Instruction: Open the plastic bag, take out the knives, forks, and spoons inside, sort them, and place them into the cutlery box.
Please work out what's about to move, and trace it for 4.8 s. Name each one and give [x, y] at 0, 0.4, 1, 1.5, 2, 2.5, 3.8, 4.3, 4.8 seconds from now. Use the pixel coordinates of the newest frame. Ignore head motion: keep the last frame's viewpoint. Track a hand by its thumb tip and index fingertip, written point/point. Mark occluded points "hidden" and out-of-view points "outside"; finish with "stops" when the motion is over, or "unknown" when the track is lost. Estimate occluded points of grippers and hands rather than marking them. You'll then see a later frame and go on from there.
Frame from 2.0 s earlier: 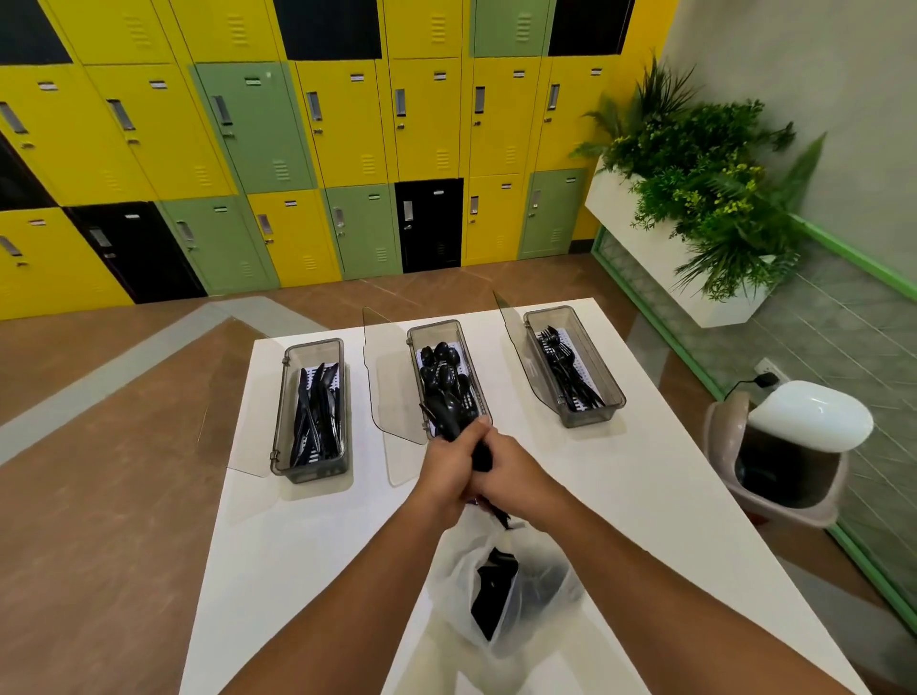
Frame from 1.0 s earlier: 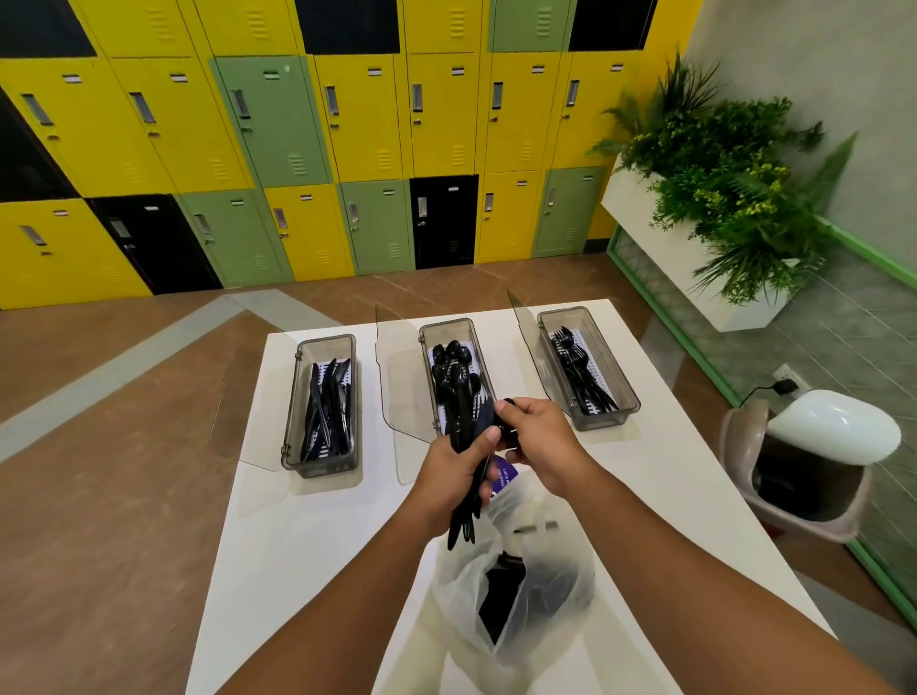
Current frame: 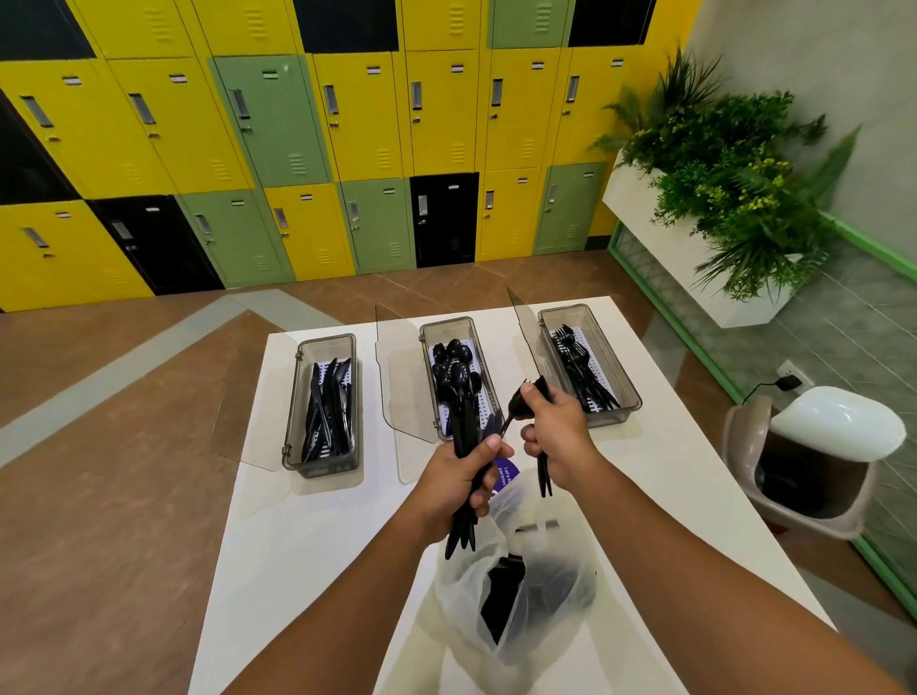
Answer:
bunch of mixed black cutlery: [466, 473] [467, 477] [439, 471] [432, 470] [456, 479] [457, 479] [476, 466] [475, 471] [454, 475]
few black plastic spoons: [539, 430] [536, 440] [506, 416] hidden hidden hidden hidden hidden hidden
few black plastic forks: hidden hidden hidden [461, 399] [522, 402] [526, 406] [585, 369] hidden hidden
left hand: [499, 436]/[511, 458] [497, 440]/[510, 462] [458, 432]/[474, 445] [454, 431]/[470, 441] [494, 444]/[503, 465] [492, 442]/[503, 465] [504, 432]/[505, 446] [504, 434]/[515, 448] [478, 438]/[493, 462]
right hand: [524, 388]/[519, 398] [519, 392]/[510, 409] [489, 400]/[487, 395] [457, 370]/[449, 389] [478, 379]/[479, 383] [489, 389]/[492, 389] [580, 363]/[584, 355] [534, 375]/[531, 385] [479, 412]/[474, 424]

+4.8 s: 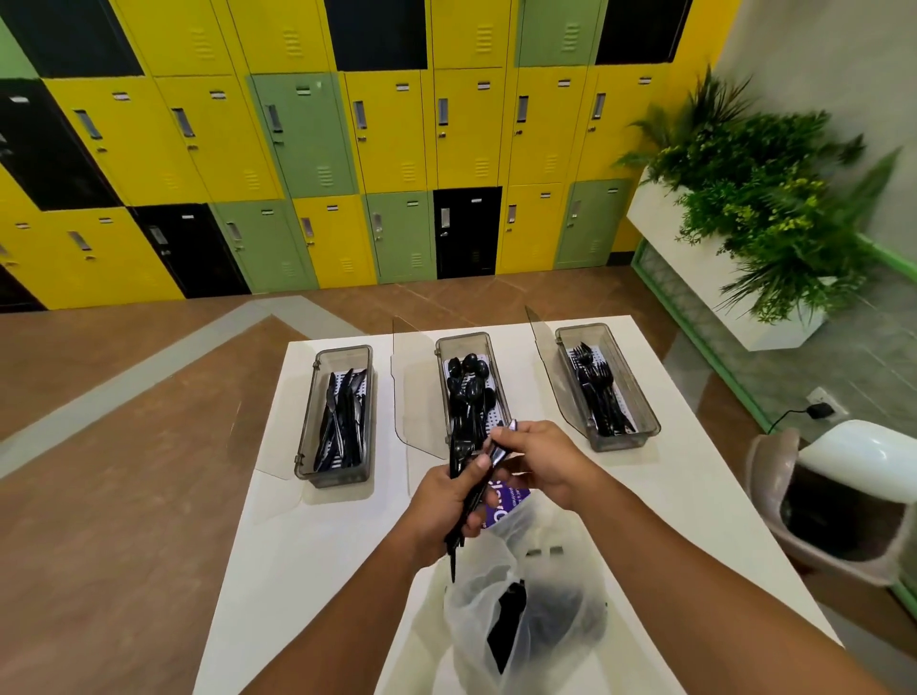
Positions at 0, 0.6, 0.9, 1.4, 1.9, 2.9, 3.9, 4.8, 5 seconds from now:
bunch of mixed black cutlery: [463, 494] [433, 493] [387, 507] [327, 538] [364, 508] [458, 492] [458, 471] [335, 413] hidden
few black plastic knives: [490, 461] [467, 451] [430, 423] [350, 433] hidden hidden hidden hidden hidden
few black plastic forks: hidden hidden hidden hidden hidden [533, 365] [590, 385] hidden hidden
left hand: [489, 458]/[503, 483] [457, 462]/[469, 475] [402, 463]/[427, 475] [329, 479]/[361, 487] [372, 448]/[396, 469] [478, 445]/[497, 465] [461, 442]/[483, 445] [334, 421]/[342, 412] [336, 413]/[343, 422]
right hand: [490, 432]/[485, 443] [458, 440]/[451, 451] [424, 406]/[416, 419] [345, 428]/[337, 428] [352, 437]/[355, 452] [525, 359]/[517, 368] [586, 359]/[569, 352] [474, 457]/[457, 457] [481, 449]/[460, 450]

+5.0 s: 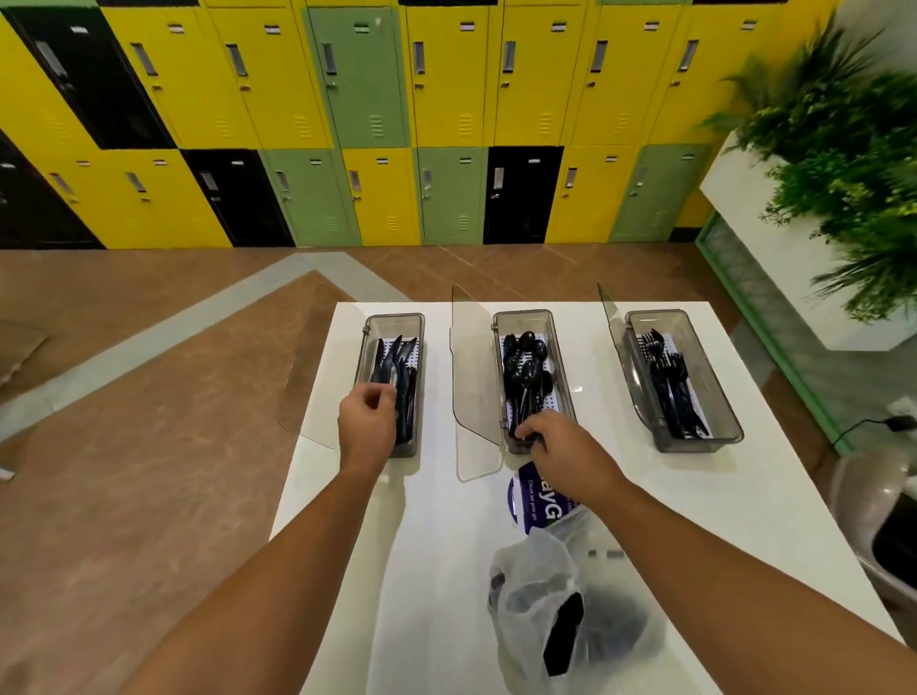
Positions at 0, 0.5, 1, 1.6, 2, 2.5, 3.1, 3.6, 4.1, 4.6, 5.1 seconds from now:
translucent plastic bag: [573, 602] [584, 613] [599, 583] [592, 581] [591, 579] [583, 570] [576, 555] [591, 560] [572, 557] [575, 607] [575, 607]
second bunch of mixed black cutlery: hidden hidden hidden hidden hidden [559, 574] [581, 556] [583, 550] [599, 555] [628, 476] [597, 474]
left hand: [389, 387]/[396, 396] [565, 572]/[552, 537] [558, 537]/[567, 515] [547, 524]/[562, 508] [548, 527]/[565, 503] [539, 512]/[553, 497] [524, 500]/[543, 495] [543, 500]/[541, 532] [520, 499]/[519, 513] [600, 483]/[578, 456] [616, 497]/[614, 506]
right hand: [542, 440]/[518, 439] [582, 579]/[572, 591] [564, 606]/[574, 565] [560, 604]/[567, 548] [547, 587]/[557, 557] [558, 579]/[562, 568] [606, 573]/[578, 545] [588, 571]/[575, 546] [610, 587]/[586, 567] [606, 443]/[603, 444] [577, 450]/[562, 447]

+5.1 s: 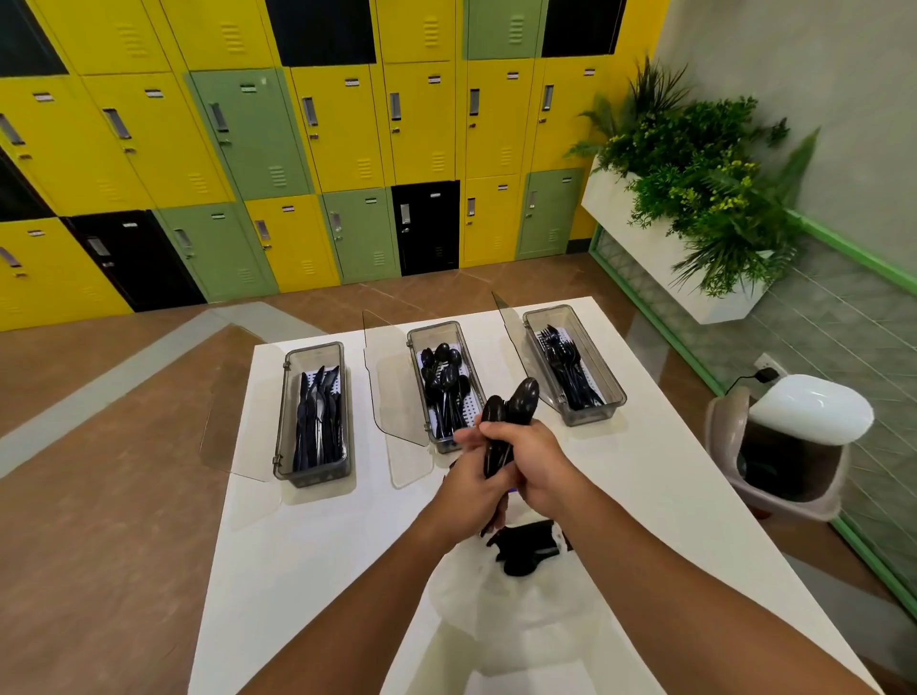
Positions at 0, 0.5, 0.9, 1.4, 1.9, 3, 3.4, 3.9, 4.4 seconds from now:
second bunch of mixed black cutlery: [502, 444] [480, 449] [467, 453] [429, 461] [423, 461] [418, 468] [394, 461] [355, 477] [295, 511]
few black plastic spoons: hidden [515, 410] [500, 397] [482, 360] [454, 379] hidden hidden hidden hidden
few black plastic knives: hidden hidden hidden hidden hidden hidden [409, 431] [372, 437] [335, 435]
left hand: [518, 459]/[518, 467] [501, 458]/[497, 471] [483, 460]/[482, 474] [443, 461]/[454, 476] [436, 456]/[450, 464] [432, 460]/[449, 466] [412, 449]/[427, 445] [369, 461]/[390, 463] [308, 507]/[337, 510]
right hand: [483, 427]/[472, 428] [497, 399]/[481, 399] [500, 370]/[479, 374] [467, 338]/[463, 342] [461, 372]/[464, 359] [452, 375]/[449, 361] [416, 399]/[412, 408] [361, 435]/[362, 453] [327, 428]/[318, 435]

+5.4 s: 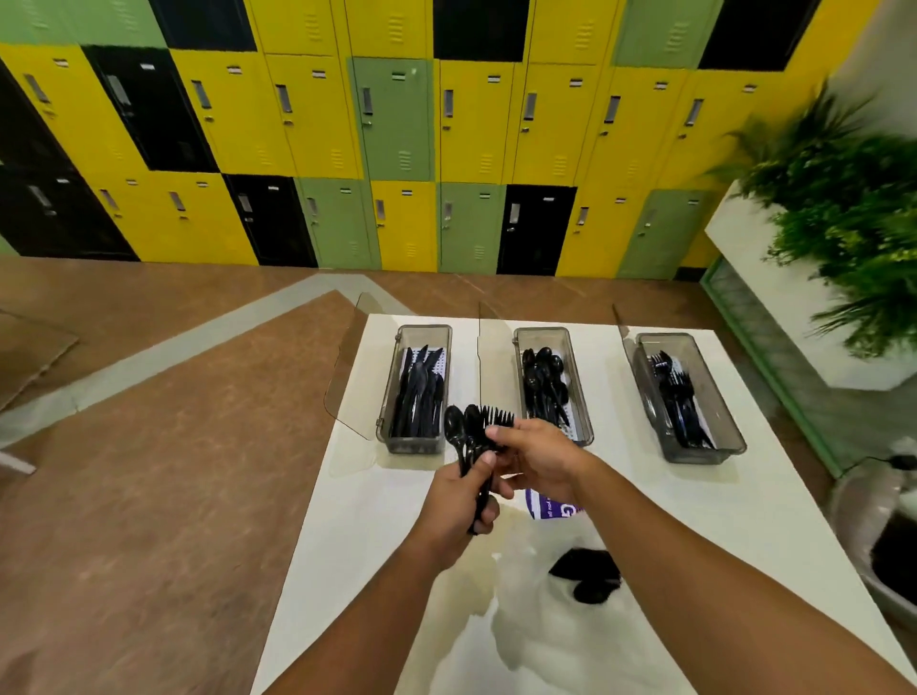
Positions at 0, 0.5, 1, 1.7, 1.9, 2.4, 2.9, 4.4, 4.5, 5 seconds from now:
translucent plastic bag: [573, 602] [573, 602] [573, 602] [573, 602] [573, 602] [573, 602] [573, 602] [586, 578] [595, 574] [597, 569]
second bunch of mixed black cutlery: [471, 461] [548, 457] [607, 439] [575, 410] [569, 411] [556, 386] hidden hidden hidden hidden
few black plastic forks: [496, 437] [590, 437] [663, 434] [711, 396] [697, 393] [691, 395] [691, 395] hidden hidden hidden
third bunch of mixed black cutlery: [586, 573] [586, 573] [586, 573] [586, 573] [586, 573] [586, 573] [586, 573] [584, 572] [588, 561] [603, 553]
left hand: [491, 455]/[510, 466] [570, 455]/[586, 476] [630, 450]/[644, 459] [594, 422]/[602, 445] [578, 419]/[588, 441] [561, 402]/[572, 408] [573, 407]/[574, 416] [556, 539]/[564, 503] [565, 538]/[564, 502] [557, 520]/[561, 500]
right hand: [484, 435]/[487, 450] [562, 429]/[550, 448] [631, 418]/[622, 426] [684, 395]/[692, 400] [684, 397]/[682, 400] [697, 402]/[687, 393] [722, 428]/[699, 415] [609, 582]/[596, 551] [615, 578]/[601, 546] [617, 574]/[613, 563]

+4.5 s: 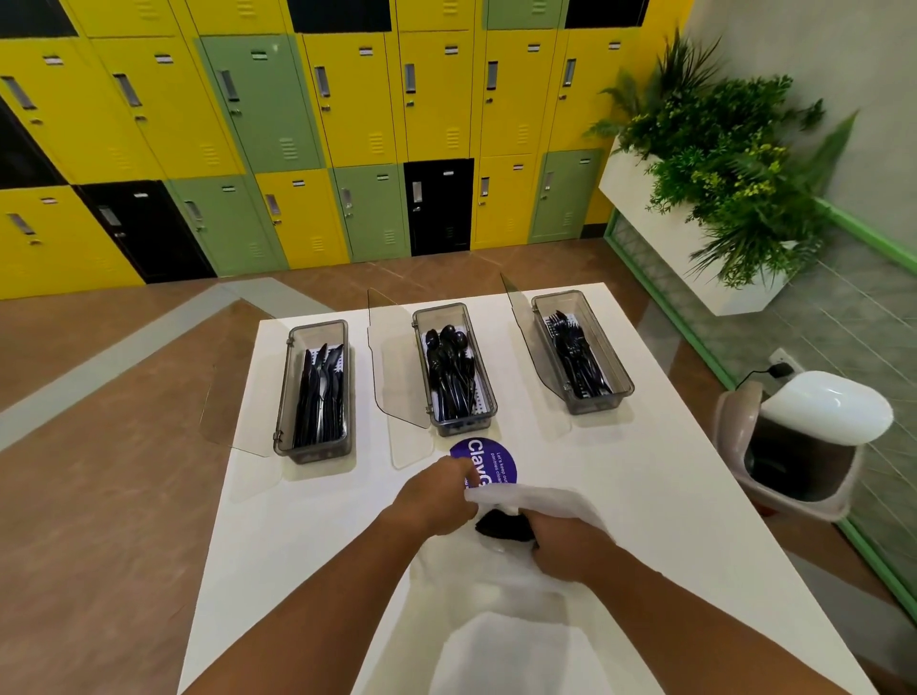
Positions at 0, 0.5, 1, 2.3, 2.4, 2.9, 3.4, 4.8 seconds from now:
translucent plastic bag: [513, 537] [511, 533] [500, 525] [499, 589] stops
third bunch of mixed black cutlery: [507, 526] [515, 517] [541, 473] [499, 448] [494, 446] [454, 425] [446, 431] [407, 406]
black plastic spoon: hidden hidden hidden hidden hidden [503, 418] [489, 412] [453, 359]
left hand: [477, 511]/[474, 476] [470, 495]/[470, 475] [468, 508]/[464, 474] [513, 449]/[523, 435] [506, 449]/[518, 437] [467, 440]/[478, 433] [459, 450]/[462, 462] [420, 415]/[433, 423]
right hand: [531, 536]/[517, 509] [528, 533]/[523, 525] [526, 479]/[532, 488] [480, 427]/[464, 437] [474, 424]/[458, 435] [481, 392]/[458, 411] [460, 397]/[456, 415] [447, 357]/[454, 348]

